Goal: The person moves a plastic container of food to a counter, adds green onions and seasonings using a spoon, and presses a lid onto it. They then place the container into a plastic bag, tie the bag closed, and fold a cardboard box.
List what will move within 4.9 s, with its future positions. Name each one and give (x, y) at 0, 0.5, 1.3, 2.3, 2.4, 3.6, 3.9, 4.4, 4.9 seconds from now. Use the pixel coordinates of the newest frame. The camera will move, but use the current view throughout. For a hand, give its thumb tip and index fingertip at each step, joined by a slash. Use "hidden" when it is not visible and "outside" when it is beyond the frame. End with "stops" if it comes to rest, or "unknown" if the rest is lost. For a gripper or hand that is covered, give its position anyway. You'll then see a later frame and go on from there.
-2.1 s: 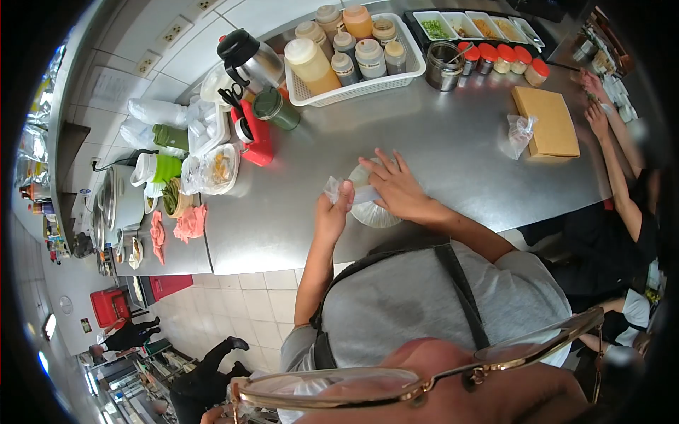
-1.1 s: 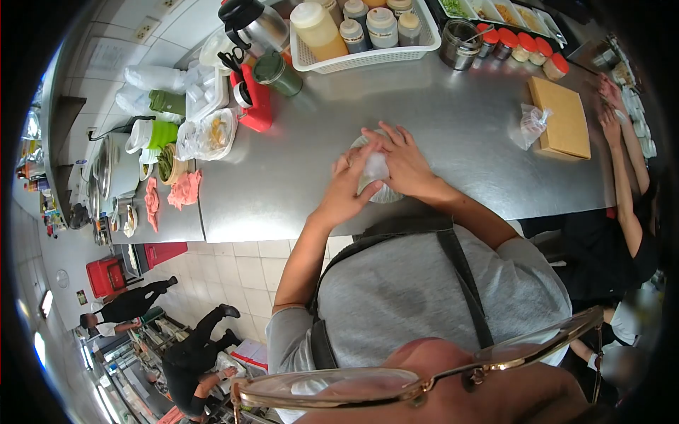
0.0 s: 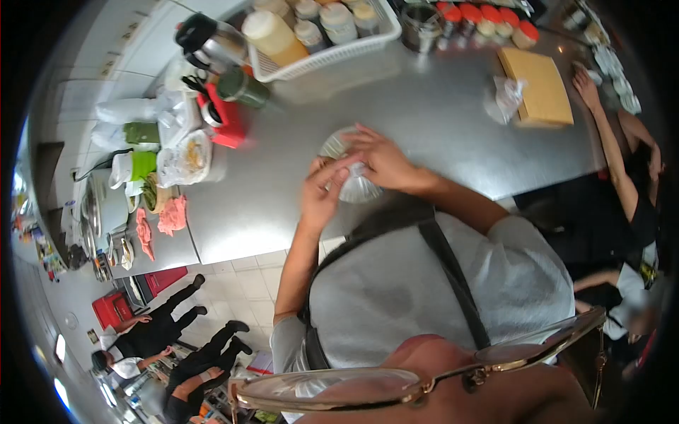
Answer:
left hand: (349, 174)/(349, 155) (310, 168)/(309, 159) (344, 176)/(348, 161) (338, 178)/(340, 169) (343, 176)/(340, 171) (341, 181)/(337, 180) (341, 153)/(349, 141) (363, 146)/(369, 139) (349, 149)/(350, 144)
right hand: (353, 169)/(347, 157) (349, 168)/(352, 160) (351, 167)/(352, 162) (346, 180)/(334, 187) (355, 169)/(342, 175) (374, 164)/(378, 159) (379, 154)/(380, 149) (380, 159)/(373, 152) (369, 161)/(364, 156)

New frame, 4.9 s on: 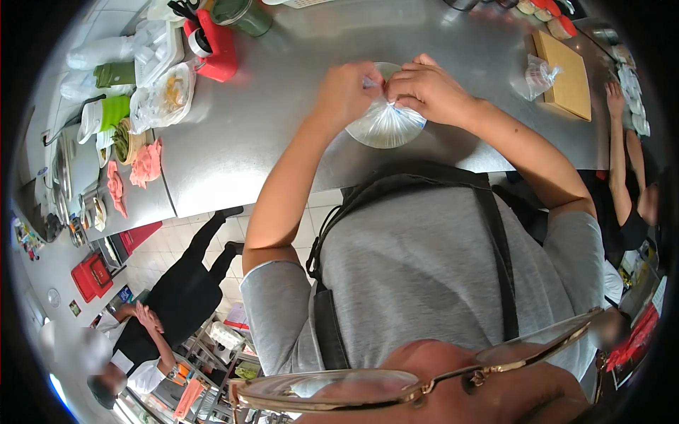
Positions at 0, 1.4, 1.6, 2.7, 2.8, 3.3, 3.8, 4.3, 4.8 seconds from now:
left hand: (376, 89)/(377, 83) (393, 123)/(401, 117) (392, 117)/(398, 111) (389, 103)/(387, 103) (388, 103)/(384, 102) (388, 106)/(383, 103) (388, 102)/(379, 102) (388, 106)/(381, 103) (388, 108)/(382, 106)

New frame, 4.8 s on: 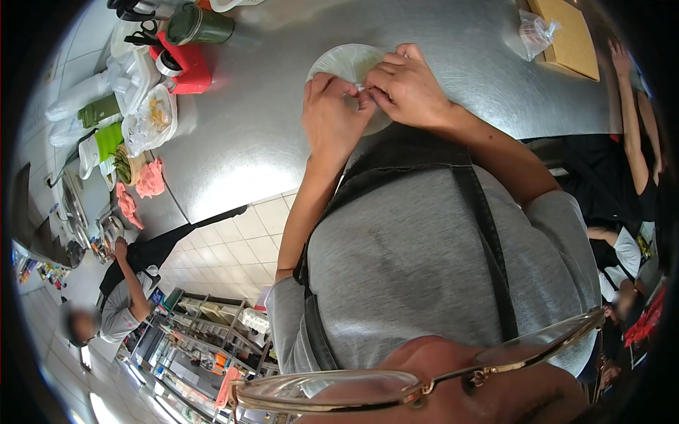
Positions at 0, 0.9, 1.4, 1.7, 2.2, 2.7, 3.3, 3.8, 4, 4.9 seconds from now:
round food container in clear plastic bag: (352, 89) (359, 90) (357, 90) (355, 91) (357, 86) (358, 85) (359, 81) (364, 81) (368, 82) (396, 26)
left hand: (360, 95)/(352, 95) (351, 87)/(347, 85) (355, 92)/(361, 86) (366, 94)/(361, 84) (359, 87)/(363, 78) (357, 91)/(358, 83) (353, 99)/(352, 90) (357, 101)/(353, 97) (360, 104)/(356, 100) (175, 152)/(166, 149)
right hand: (374, 91)/(378, 89) (380, 93)/(381, 91) (383, 93)/(382, 91) (384, 87)/(381, 84) (387, 90)/(386, 89) (399, 92)/(396, 87) (391, 104)/(383, 99) (392, 102)/(386, 103) (393, 103)/(389, 107) (394, 16)/(395, 19)

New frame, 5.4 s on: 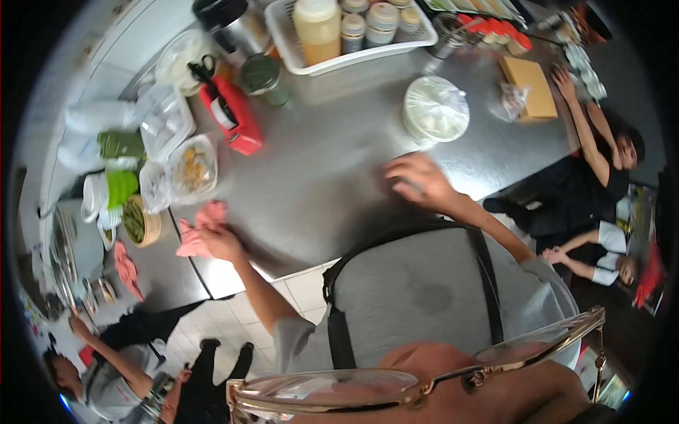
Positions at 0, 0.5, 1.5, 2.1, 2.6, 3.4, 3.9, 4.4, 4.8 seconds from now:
small clear bag with sauce cup: (511, 101) (511, 101) (462, 170) (456, 149) stops
pink cloth: (202, 230) (330, 229) (205, 236) stops
left hand: (213, 221)/(204, 221) (309, 224)/(309, 221) (475, 178)/(484, 158) (465, 159)/(466, 141) (269, 158)/(265, 158) (329, 312)/(328, 317) (333, 301)/(331, 301) (369, 294)/(364, 292) (443, 249)/(444, 245)
right hand: (400, 188)/(391, 175) (352, 227)/(351, 206) (468, 176)/(464, 157) (458, 159)/(456, 136) (490, 147)/(489, 132) (244, 137)/(241, 153) (248, 158)/(245, 161) (488, 109)/(465, 68) (498, 105)/(491, 102)

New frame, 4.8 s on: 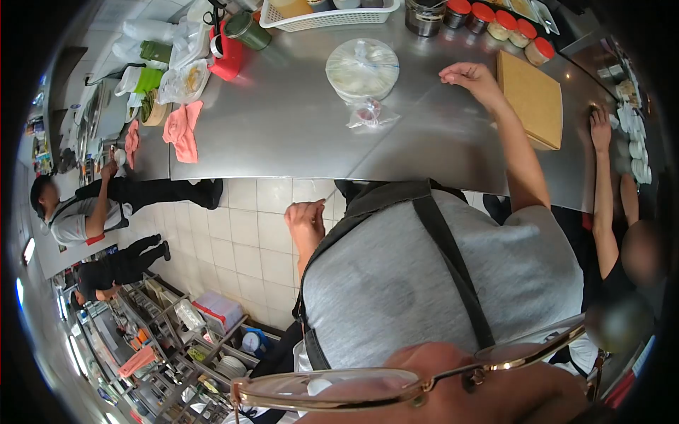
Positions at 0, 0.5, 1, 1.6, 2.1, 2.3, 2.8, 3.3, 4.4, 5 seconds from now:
round food container in clear plastic bag: (362, 70) (362, 70) (362, 70) (359, 67) (363, 71) (368, 84) (369, 103) (368, 104) (365, 95) (294, 83)
small clear bag with sauce cup: (368, 113) (368, 113) (368, 113) (368, 113) (368, 113) (357, 123) (348, 133) (363, 146) hidden (284, 120)
brown cardboard takeout box: (530, 100) (530, 100) (530, 100) (530, 100) (530, 100) (530, 100) (530, 100) (531, 99) (467, 124) (467, 124)
left hand: (320, 206)/(321, 202) (357, 208)/(357, 204) (297, 163)/(297, 161) (293, 97)/(296, 88) (342, 59)/(345, 51) (360, 59)/(365, 47) (338, 62)/(364, 75) (285, 142)/(282, 134) (407, 109)/(414, 94) (330, 89)/(336, 73)
right hand: (443, 78)/(438, 75) (387, 50)/(385, 48) (363, 48)/(366, 25) (350, 102)/(325, 60) (347, 102)/(325, 60) (349, 114)/(325, 71) (357, 121)/(349, 73) (499, 102)/(528, 92) (508, 118)/(501, 103) (500, 107)/(504, 105)

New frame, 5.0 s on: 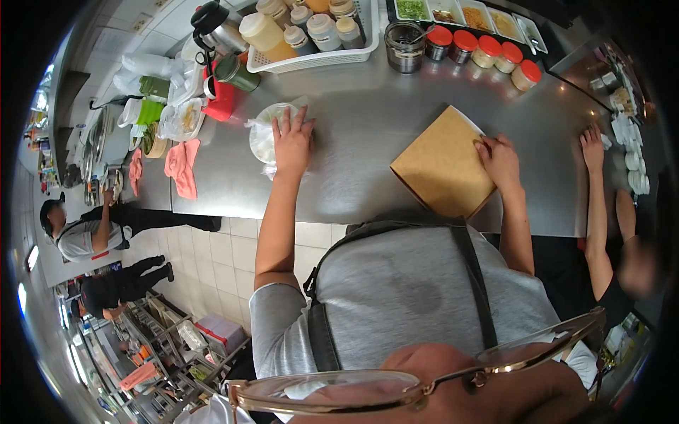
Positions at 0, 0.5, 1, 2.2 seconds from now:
round food container in clear plastic bag: (277, 135) (261, 145) stops
brown cardboard takeout box: (448, 164) (442, 167) (470, 207) (379, 176)
left hand: (312, 138)/(317, 122) (387, 182)/(393, 172) (382, 169)/(380, 144) (279, 176)/(264, 166)
right hand: (480, 146)/(485, 141) (477, 153)/(485, 142) (473, 290)/(452, 250) (472, 171)/(478, 156)

